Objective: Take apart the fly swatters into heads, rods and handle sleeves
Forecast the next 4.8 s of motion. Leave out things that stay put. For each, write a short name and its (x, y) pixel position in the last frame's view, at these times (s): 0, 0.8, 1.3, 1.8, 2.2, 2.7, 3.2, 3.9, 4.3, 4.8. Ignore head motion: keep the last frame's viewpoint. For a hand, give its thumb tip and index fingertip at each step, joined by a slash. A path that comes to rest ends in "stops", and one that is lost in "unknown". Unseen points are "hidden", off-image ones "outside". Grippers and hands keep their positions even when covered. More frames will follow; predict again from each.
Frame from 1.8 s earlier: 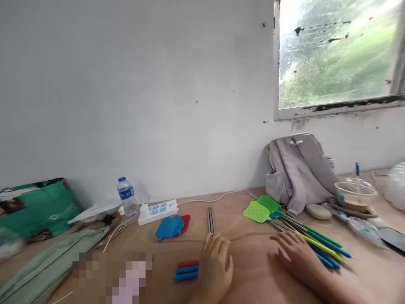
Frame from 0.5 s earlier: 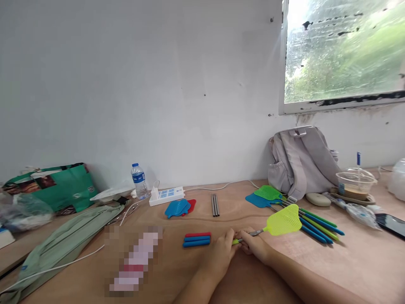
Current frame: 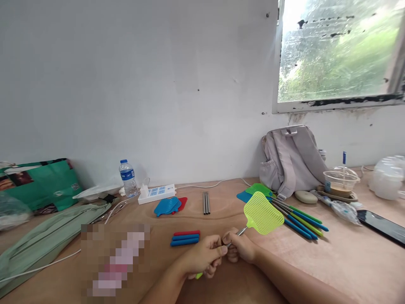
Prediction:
yellow-green fly swatter head: (263, 214) (274, 212) (275, 212) (267, 200) (233, 199) (229, 197) (225, 195) (230, 189) (215, 219) (213, 240)
yellow-green handle sleeve: (201, 273) (190, 249) (187, 247) (188, 246) (188, 245) (187, 245) (189, 248) (179, 249) stops
metal rod: (235, 237) (238, 227) (237, 228) (238, 232) (247, 242) (247, 244) (247, 244) (254, 240) (253, 221) (242, 227)
left hand: (229, 248)/(222, 252) (190, 255)/(201, 248) (188, 251)/(193, 250) (190, 249)/(194, 249) (186, 248)/(193, 248) (178, 247)/(190, 245) (189, 248)/(199, 246) (198, 244)/(209, 244) (197, 234)/(193, 218) (211, 242)/(210, 249)
right hand: (224, 243)/(234, 244) (236, 223)/(242, 228) (235, 223)/(242, 227) (236, 226)/(237, 223) (233, 220)/(237, 223) (232, 219)/(236, 225) (233, 212)/(232, 222) (238, 211)/(240, 218) (236, 223)/(231, 223) (230, 237)/(224, 241)

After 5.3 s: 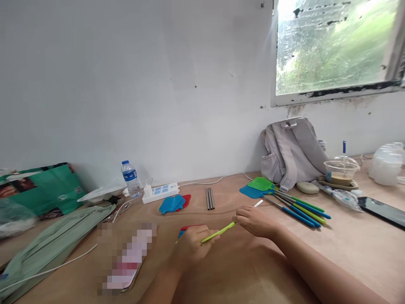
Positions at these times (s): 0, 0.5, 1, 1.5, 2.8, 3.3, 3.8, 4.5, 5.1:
yellow-green fly swatter head: (218, 232) (160, 210) (158, 209) (162, 206) (158, 210) hidden hidden (171, 203) (171, 203)
metal rod: (250, 211) (249, 201) (231, 220) (226, 201) (213, 199) stops
blue fly swatter head: (251, 192) (251, 192) (251, 192) (251, 192) (251, 192) (251, 192) (251, 192) (251, 192) (252, 169)
blue handle sleeve: (299, 218) (299, 218) (299, 218) (299, 218) (299, 218) (299, 218) (299, 218) (294, 221) (289, 223)
metal rod: (273, 203) (273, 203) (273, 203) (273, 203) (273, 203) (273, 203) (273, 203) (273, 203) (268, 191)
left hand: (215, 236)/(219, 242) (159, 209)/(157, 203) (159, 212)/(166, 209) (176, 215)/(173, 213) (169, 215)/(161, 213) unknown
right hand: (236, 222)/(233, 228) (249, 206)/(243, 200) (240, 226)/(228, 213) (232, 205)/(226, 202) (221, 226)/(218, 225) (218, 223)/(216, 218) (224, 221)/(220, 221) (278, 206)/(279, 204) (271, 197)/(273, 204)

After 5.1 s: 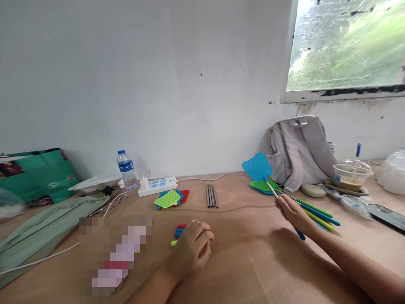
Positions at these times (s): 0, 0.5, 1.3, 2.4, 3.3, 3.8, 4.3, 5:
yellow-green handle sleeve: (175, 243) (175, 243) (175, 243) (175, 243) (175, 243) (175, 243) (175, 243) (197, 238)
blue fly swatter head: (258, 167) (319, 237) (294, 217) (295, 211) stops
blue handle sleeve: (296, 228) (237, 247) (241, 248) (236, 261) (224, 248) (191, 249) (190, 244) (197, 242)
metal rod: (273, 192) (269, 242) (259, 235) (259, 222) stops
left hand: (205, 242)/(213, 244) (234, 256)/(239, 246) (237, 248)/(239, 260) (231, 269)/(238, 264) (212, 250)/(224, 246) (177, 252)/(191, 246) (184, 247)/(197, 221) (207, 248)/(205, 228)
right hand: (276, 198)/(277, 206) (244, 235)/(254, 243) (246, 237)/(258, 246) (259, 219)/(270, 228) stops

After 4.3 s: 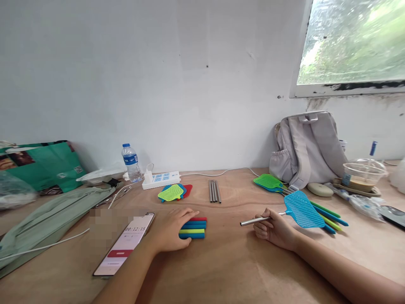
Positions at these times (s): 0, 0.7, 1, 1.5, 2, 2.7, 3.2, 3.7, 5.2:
blue fly swatter head: (303, 209) (303, 209) (304, 208) (296, 199) (260, 185) (226, 257) (232, 248) (232, 234) hidden
metal rod: (260, 220) (259, 219) (259, 219) (260, 223) (273, 234) (269, 240) (272, 230) (284, 218) (293, 208)
left hand: (186, 239)/(199, 215) (209, 241)/(207, 222) (209, 236)/(207, 217) (205, 237)/(205, 212) (204, 239)/(208, 214) (211, 239)/(221, 224) (217, 246)/(219, 248) (239, 243)/(233, 254) unknown
right hand: (261, 215)/(272, 225) (260, 215)/(272, 226) (259, 215)/(270, 225) (260, 219)/(263, 220) (256, 218)/(254, 216) (255, 248)/(247, 253) (254, 240)/(251, 245) (264, 225)/(258, 224) (294, 194)/(296, 208)

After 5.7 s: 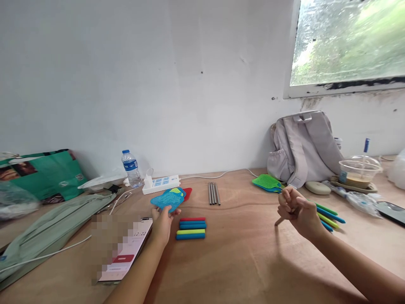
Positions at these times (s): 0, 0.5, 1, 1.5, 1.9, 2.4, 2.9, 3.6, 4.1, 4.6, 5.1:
blue fly swatter head: (168, 199) (170, 199) (170, 199) (172, 197) (172, 197) (173, 196) (174, 197) (174, 195) (177, 193) stops
metal rod: (283, 208) (262, 202) (244, 196) (223, 191) (217, 194) stops
green fly swatter head with rod: (266, 182) (266, 182) (266, 182) (266, 182) (266, 182) (266, 182) (266, 182) (266, 182) (266, 182) (246, 164) (217, 187)
green handle sleeve: (325, 209) (325, 209) (325, 209) (325, 209) (325, 209) (325, 209) (325, 209) (325, 209) (306, 199) (294, 192) (270, 211)
left hand: (173, 205)/(165, 203) (173, 200)/(172, 199) (175, 201)/(173, 200) (175, 204)/(171, 198) (174, 207)/(173, 198) (176, 207)/(171, 197) (176, 207)/(173, 200) (176, 207)/(174, 200) unknown
right hand: (292, 195)/(289, 202) (262, 207)/(269, 210) (249, 208)/(241, 197) (221, 196)/(222, 191) (221, 207)/(215, 195) (219, 204)/(215, 200) (221, 208)/(215, 200) (280, 203)/(273, 199) (301, 198)/(297, 195) (285, 191)/(279, 185) (262, 209)/(256, 206)

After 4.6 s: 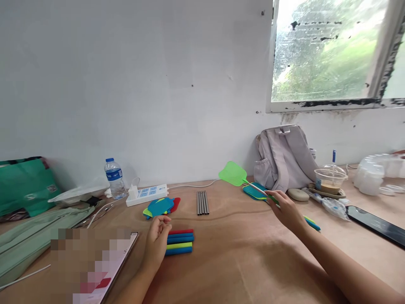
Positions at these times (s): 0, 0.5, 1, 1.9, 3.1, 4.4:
green fly swatter head with rod: (233, 174) (204, 197) (144, 239) (136, 246) (136, 246) (142, 237)
green handle sleeve: (276, 201) (254, 220) (214, 253) (211, 261) (216, 274) (212, 247)
left hand: (171, 224)/(169, 221) (179, 228)/(178, 223) (187, 239)/(193, 252) (189, 232)/(183, 260) (194, 245)/(178, 272) (192, 221)/(183, 248)
right hand: (269, 199)/(264, 193) (248, 219)/(242, 215) (206, 255)/(203, 254) (199, 289)/(203, 271) outside/(220, 282) (213, 247)/(212, 250)

